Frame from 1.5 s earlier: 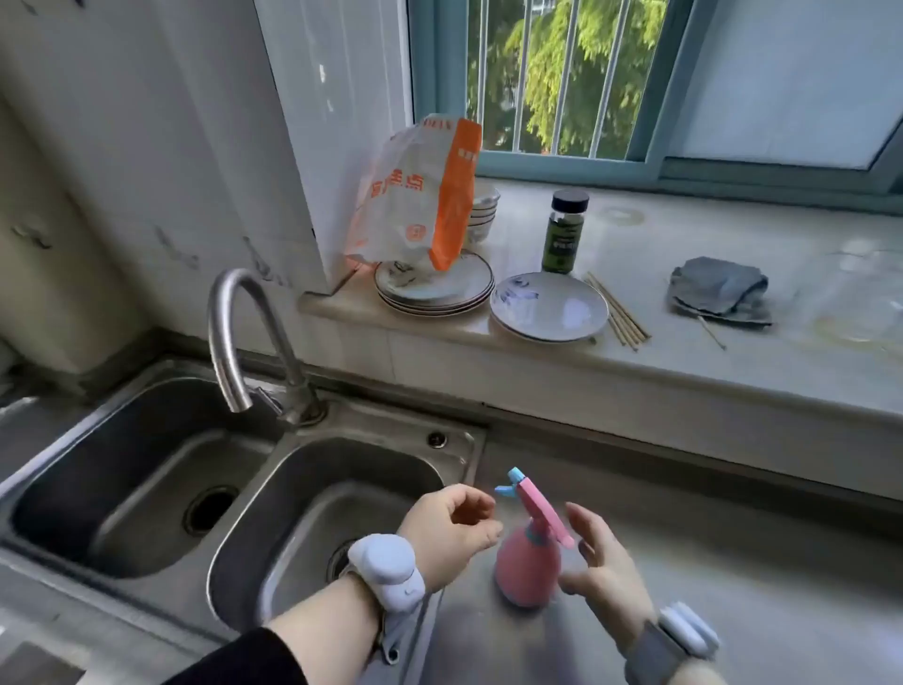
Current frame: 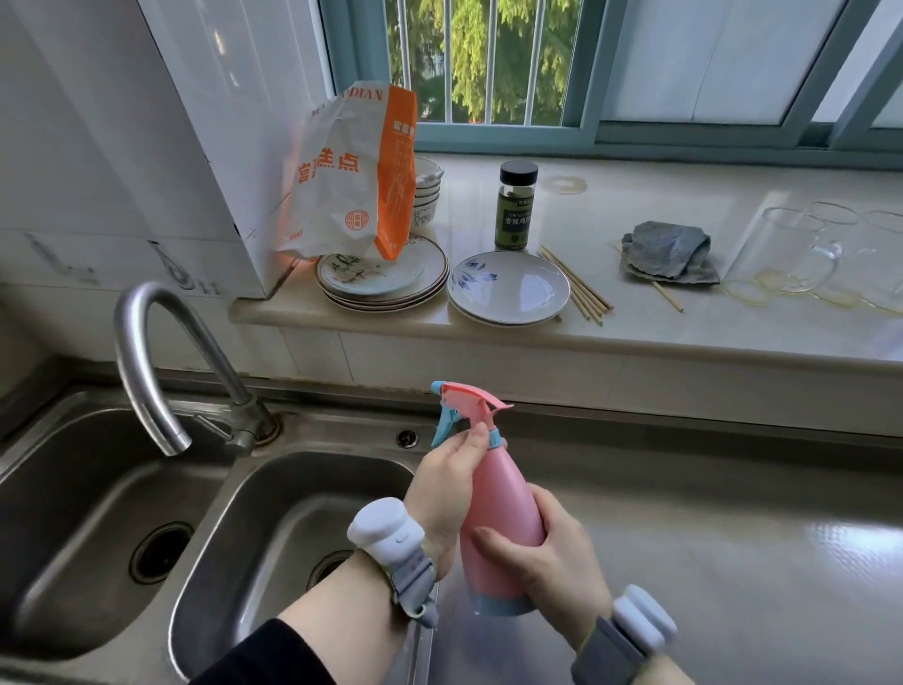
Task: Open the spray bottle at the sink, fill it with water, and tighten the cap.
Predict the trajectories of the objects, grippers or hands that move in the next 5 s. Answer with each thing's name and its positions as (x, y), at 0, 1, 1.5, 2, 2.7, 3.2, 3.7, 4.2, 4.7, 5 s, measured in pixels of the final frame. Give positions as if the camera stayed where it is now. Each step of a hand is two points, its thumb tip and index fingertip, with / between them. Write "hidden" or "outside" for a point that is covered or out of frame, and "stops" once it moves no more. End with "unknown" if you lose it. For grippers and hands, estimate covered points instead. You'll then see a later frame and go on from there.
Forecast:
pink spray bottle body: (501, 530) (506, 546) (513, 562) (572, 615) (556, 596) (446, 556) (243, 546) (194, 524) (187, 516) (192, 517)
pink and blue trigger spray head: (467, 407) (462, 422) (443, 417) (413, 461) (490, 547) (484, 550) stops
left hand: (485, 421)/(506, 439) (488, 435)/(487, 459) (477, 427)/(468, 440) (449, 462)/(440, 486) (508, 566)/(481, 566) (407, 527)/(396, 527) (229, 480)/(223, 475) (218, 423)/(219, 435) stops
right hand: (473, 535)/(495, 498) (465, 560)/(511, 501) (479, 590)/(519, 532) (545, 649)/(577, 574) (528, 627)/(562, 560) (416, 594)/(458, 523) (213, 580)/(272, 504) (166, 544)/(232, 489) (155, 537)/(227, 483) (157, 537)/(235, 483)

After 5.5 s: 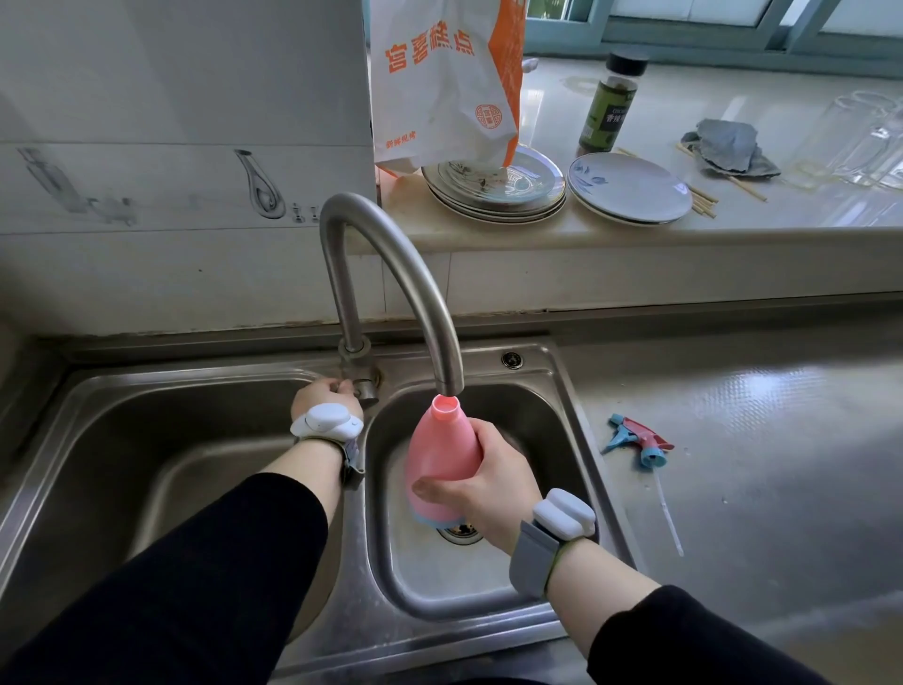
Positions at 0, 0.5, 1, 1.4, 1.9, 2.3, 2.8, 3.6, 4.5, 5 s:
pink spray bottle body: (443, 458) (443, 458) (444, 462) (445, 463) (445, 468) stops
right hand: (416, 487)/(446, 424) (415, 487)/(445, 424) (416, 492)/(446, 427) (415, 491)/(447, 429) (416, 495)/(448, 433) (417, 499)/(449, 439) (414, 501)/(450, 440) stops

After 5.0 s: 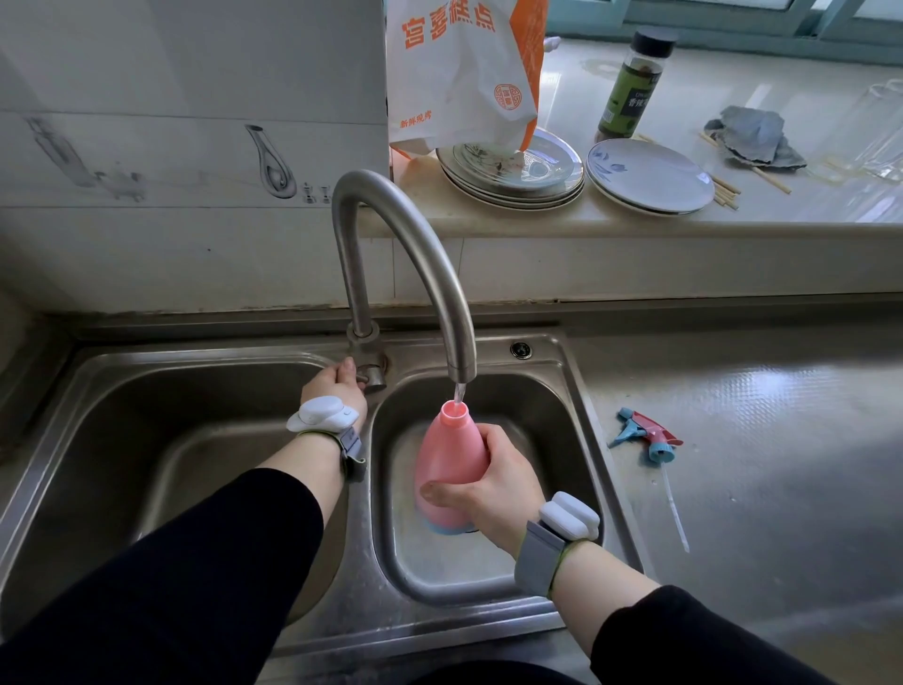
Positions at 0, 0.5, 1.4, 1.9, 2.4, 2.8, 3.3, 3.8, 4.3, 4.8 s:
pink spray bottle body: (451, 463) (451, 463) (456, 451) (530, 458) (591, 433) (588, 418) (579, 424) (583, 435) (611, 420) (676, 405)
pink and blue trigger spray head: (648, 432) (648, 432) (648, 432) (648, 432) (648, 432) (646, 429) (669, 325) (751, 240) (713, 279) (745, 283)
left hand: (347, 356)/(360, 375) (346, 351)/(359, 373) (351, 341)/(351, 373) (474, 498)/(490, 485) (632, 481)/(583, 425) (626, 459)/(570, 409) (608, 468)/(562, 410) (605, 484)/(567, 419) (638, 478)/(591, 405) (726, 461)/(644, 375)
right hand: (419, 493)/(454, 430) (418, 491)/(454, 433) (425, 475)/(459, 421) (499, 479)/(536, 428) (600, 463)/(600, 414) (651, 437)/(668, 460) (674, 345)/(665, 351) (748, 277)/(749, 267) (718, 314)/(721, 294) (756, 326)/(723, 306)

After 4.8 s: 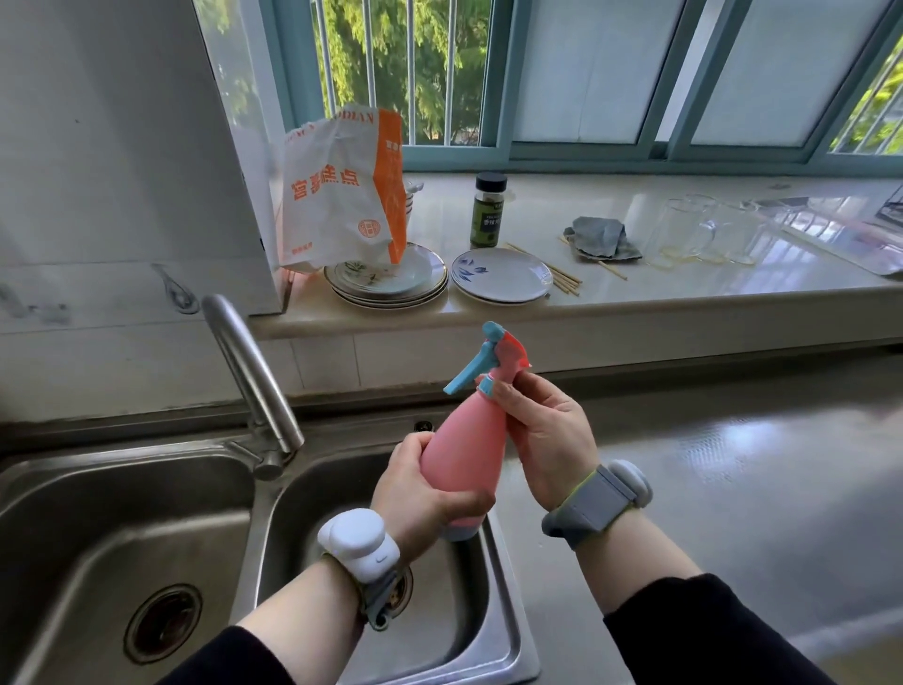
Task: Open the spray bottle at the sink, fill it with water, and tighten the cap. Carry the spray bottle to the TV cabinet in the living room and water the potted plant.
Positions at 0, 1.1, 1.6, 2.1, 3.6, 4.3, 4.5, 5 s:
pink spray bottle body: (464, 456) (476, 453) (476, 453) (486, 456) (525, 439) (517, 471) (571, 515) outside
pink and blue trigger spray head: (501, 354) (503, 344) (496, 345) (498, 350) (552, 344) (586, 398) (660, 450) outside
left hand: (493, 499)/(449, 434) (499, 487)/(453, 430) (512, 498)/(456, 437) (527, 497)/(465, 440) (552, 480)/(505, 437) (528, 520)/(497, 458) (581, 569)/(557, 498) outside
right hand: (490, 386)/(484, 373) (476, 370)/(473, 373) (464, 373)/(467, 369) (471, 376)/(478, 373) (534, 366)/(524, 372) (539, 396)/(552, 405) (604, 434)/(619, 448) outside

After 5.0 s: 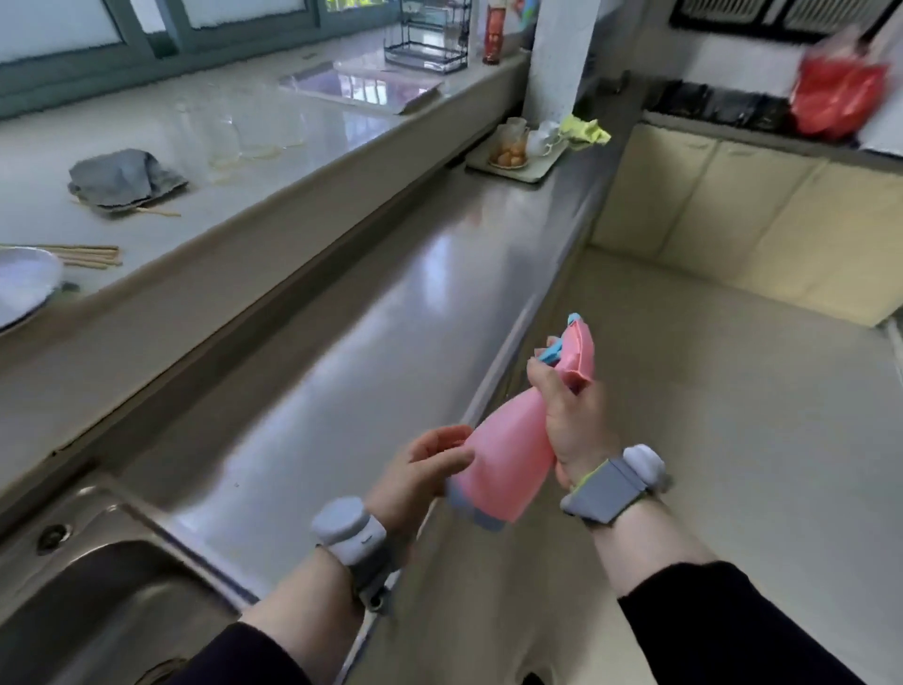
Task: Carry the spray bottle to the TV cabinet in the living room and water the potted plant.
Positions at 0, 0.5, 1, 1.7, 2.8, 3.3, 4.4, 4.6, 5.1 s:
pink spray bottle body: (505, 460) (863, 438) outside outside outside outside outside outside outside
pink and blue trigger spray head: (573, 352) outside outside outside outside outside outside outside outside
left hand: (481, 465)/(479, 440) (821, 411)/(807, 436) outside outside outside outside outside outside outside
right hand: (527, 363)/(530, 350) outside outside outside outside outside outside outside outside

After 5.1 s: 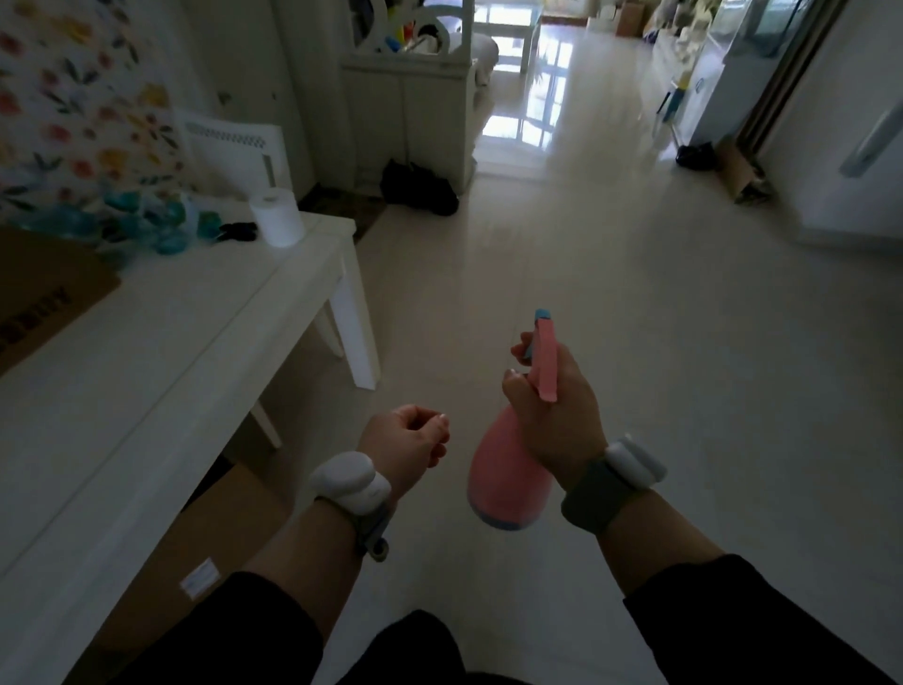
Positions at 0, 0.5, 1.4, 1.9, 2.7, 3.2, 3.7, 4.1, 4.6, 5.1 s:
pink spray bottle body: (509, 472) (522, 251) (540, 111) (547, 74) (560, 34) (572, 18) (574, 9) (580, 1) outside outside
pink and blue trigger spray head: (543, 356) (551, 188) (556, 79) (561, 48) (572, 14) (581, 2) outside outside outside outside
left hand: (442, 416)/(446, 423) (486, 226)/(488, 231) (516, 110)/(518, 112) (530, 74)/(532, 74) (547, 35)/(548, 35) (560, 20)/(561, 22) (563, 11)/(564, 10) (572, 4)/(573, 3) outside outside
right hand: (511, 370)/(520, 338) (531, 194)/(539, 176) (544, 82)/(548, 73) (551, 50)/(555, 43) (564, 16)/(567, 11) (575, 3)/outside outside outside outside outside

